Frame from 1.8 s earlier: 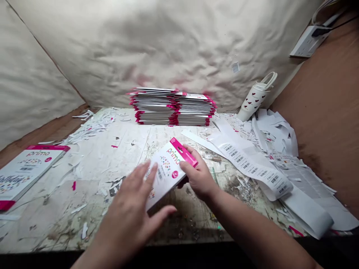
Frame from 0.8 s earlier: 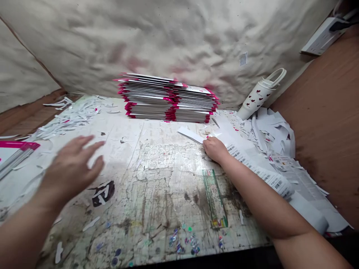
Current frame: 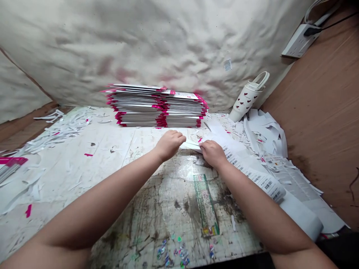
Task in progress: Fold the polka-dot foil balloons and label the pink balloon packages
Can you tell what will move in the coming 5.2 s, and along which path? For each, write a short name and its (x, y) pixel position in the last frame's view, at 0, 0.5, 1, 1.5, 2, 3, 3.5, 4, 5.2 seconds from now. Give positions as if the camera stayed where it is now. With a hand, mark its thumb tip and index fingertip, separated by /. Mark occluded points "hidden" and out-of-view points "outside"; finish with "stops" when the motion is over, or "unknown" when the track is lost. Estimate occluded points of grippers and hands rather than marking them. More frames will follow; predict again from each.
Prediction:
bundle of pink balloon packages: hidden hidden hidden hidden (130, 91) (97, 31) (169, 216) (219, 188) (206, 187)
white paper strip: (191, 146) (175, 166) (182, 164) (148, 206) (154, 201) (137, 204) (126, 181) stops
white paper strip: hidden (176, 170) (183, 168) (166, 167) stops
left hand: (181, 141)/(181, 143) (161, 172)/(161, 171) (179, 163)/(177, 157) (143, 221)/(157, 207) (155, 222)/(156, 207) (171, 225)/(172, 198) (155, 178)/(175, 169) (212, 227)/(190, 173) (198, 209)/(193, 185)
right hand: (202, 148)/(199, 150) (191, 171)/(190, 169) (194, 161)/(188, 161) (181, 201)/(179, 192) (145, 94)/(142, 85) (136, 56)/(133, 53) (200, 209)/(187, 213) (229, 214)/(242, 180) (213, 214)/(221, 170)

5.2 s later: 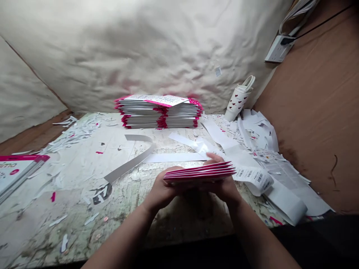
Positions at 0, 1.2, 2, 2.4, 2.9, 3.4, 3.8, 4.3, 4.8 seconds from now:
bundle of pink balloon packages: (199, 173) (199, 187) (178, 188) stops
white paper strip: (135, 161) (148, 191) (152, 188) (208, 174) (208, 174) (208, 174) (208, 174) (148, 185) (175, 172)
long strip of barcode labels: (250, 175) (250, 175) (250, 175) (231, 156) (242, 168) (236, 165) (240, 169) stops
barcode sticker: hidden hidden hidden hidden hidden (230, 141) (204, 150) (200, 147) (178, 154)
left hand: (190, 186)/(187, 170) (172, 194)/(179, 186) (147, 201)/(153, 187) (204, 151)/(203, 153) (223, 141)/(226, 139) (223, 139)/(227, 140) (178, 148)/(172, 149) (139, 189)/(130, 195) (175, 175)/(170, 178)
right hand: (202, 190)/(210, 157) (201, 186)/(196, 178) (202, 161)/(205, 159) (220, 143)/(224, 144) (233, 148)/(232, 143) (239, 149)/(234, 146) (213, 178)/(209, 152) (211, 170)/(206, 149) (182, 182)/(178, 157)

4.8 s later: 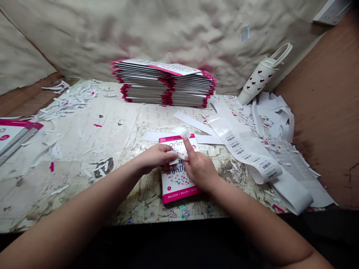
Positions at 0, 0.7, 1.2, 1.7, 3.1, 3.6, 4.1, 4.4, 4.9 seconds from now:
bundle of pink balloon packages: (181, 172) (181, 172) (181, 172) (183, 165) (184, 175) outside outside stops
white paper strip: (179, 153) (176, 149) (173, 150) (175, 159) (179, 164) (5, 131) outside stops
white paper strip: (203, 140) (203, 140) (203, 140) (203, 140) (203, 140) (203, 140) (169, 140) (173, 143) (174, 153)
barcode sticker: (184, 134) (183, 147) (182, 150) (190, 146) (195, 165) (95, 159) outside stops
left hand: (181, 156)/(175, 159) (183, 158)/(182, 160) unknown
right hand: (187, 164)/(185, 137) (198, 178)/(186, 151) (198, 179)/(184, 156) (195, 152)/(197, 146) (199, 161)/(194, 158) (179, 142)/(178, 135) (187, 142)/(188, 138) (183, 145)/(180, 141) (180, 72)/(176, 64)

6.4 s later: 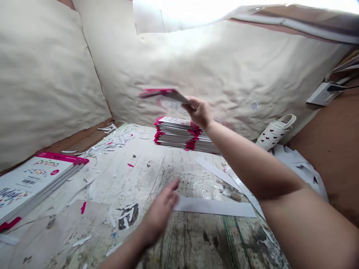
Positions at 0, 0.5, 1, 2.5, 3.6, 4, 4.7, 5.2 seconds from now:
bundle of pink balloon packages: (167, 96) (169, 161) (146, 205) (241, 222) (207, 218) stops
white paper strip: (212, 207) (212, 207) (212, 207) (192, 205) (183, 207) stops
long strip of barcode labels: (247, 191) (247, 191) (247, 191) (247, 191) (285, 217) (297, 220) (313, 231) (291, 215)
barcode sticker: (29, 181) (29, 181) (29, 181) hidden hidden hidden hidden (289, 191)
left hand: (170, 187)/(176, 177) (170, 147)/(177, 145) (148, 186)/(156, 174) (179, 232)/(178, 208) (254, 189)/(252, 190) (265, 183)/(263, 184) (288, 188)/(290, 187) (267, 168)/(275, 175)
right hand: (184, 103)/(181, 100) (197, 147)/(184, 141) (203, 126)/(199, 121) (253, 213)/(246, 202) (264, 195)/(270, 183) (286, 200)/(284, 180) (302, 202)/(304, 200) (325, 217)/(321, 209)

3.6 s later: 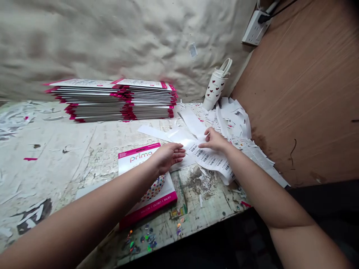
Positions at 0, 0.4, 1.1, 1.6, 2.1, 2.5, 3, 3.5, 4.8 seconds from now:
white paper strip: (93, 191) (93, 191) (93, 191) (93, 191) (105, 189) (95, 192) (127, 171) (131, 165) (129, 182)
long strip of barcode labels: (212, 159) (212, 160) (219, 164) (213, 156) (216, 161) stops
barcode sticker: hidden hidden hidden (214, 137) (169, 139) (175, 138) (142, 154) (145, 162) (148, 173)
left hand: (184, 145)/(184, 146) (192, 136)/(193, 138) (204, 136)/(209, 134) (197, 122)/(204, 127) (101, 197)/(101, 184) (82, 196)/(75, 204) (142, 176)/(138, 178) (145, 175)/(143, 175) (153, 200)/(149, 181)
right hand: (200, 147)/(205, 136) (207, 146)/(208, 130) (216, 144)/(216, 141) (224, 151)/(220, 146) (182, 169)/(175, 139) (183, 159)/(181, 136) (149, 190)/(139, 159) (162, 191)/(146, 166) (148, 168)/(156, 164)

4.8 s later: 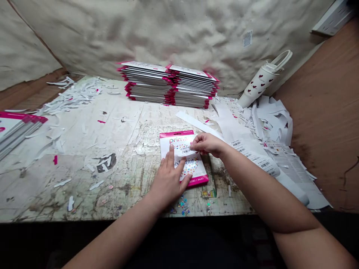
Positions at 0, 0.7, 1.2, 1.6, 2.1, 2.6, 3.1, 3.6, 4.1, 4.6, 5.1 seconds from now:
bundle of pink balloon packages: (182, 158) (181, 157) (180, 167) (106, 123) (64, 122) (15, 120) stops
bundle of pink balloon packages: hidden hidden hidden hidden hidden hidden hidden hidden (182, 69) (181, 67) (179, 62)
white paper strip: (179, 152) (176, 154) (163, 155) (72, 114) hidden hidden hidden hidden hidden hidden hidden
white paper strip: hidden hidden hidden hidden (188, 120) (189, 120) (196, 122) (188, 124) (164, 161) stops
left hand: (190, 175)/(185, 158) (188, 179)/(186, 162) (162, 157)/(164, 142) (84, 148)/(95, 121) unknown
right hand: (189, 147)/(195, 145) (191, 162)/(192, 150) (200, 155)/(196, 150) (153, 142)/(151, 134) (197, 128)/(198, 123) (199, 125)/(198, 127) (200, 123)/(198, 125) (199, 132)/(197, 134) (186, 77)/(186, 67) (188, 70)/(186, 61) (191, 69)/(186, 67)

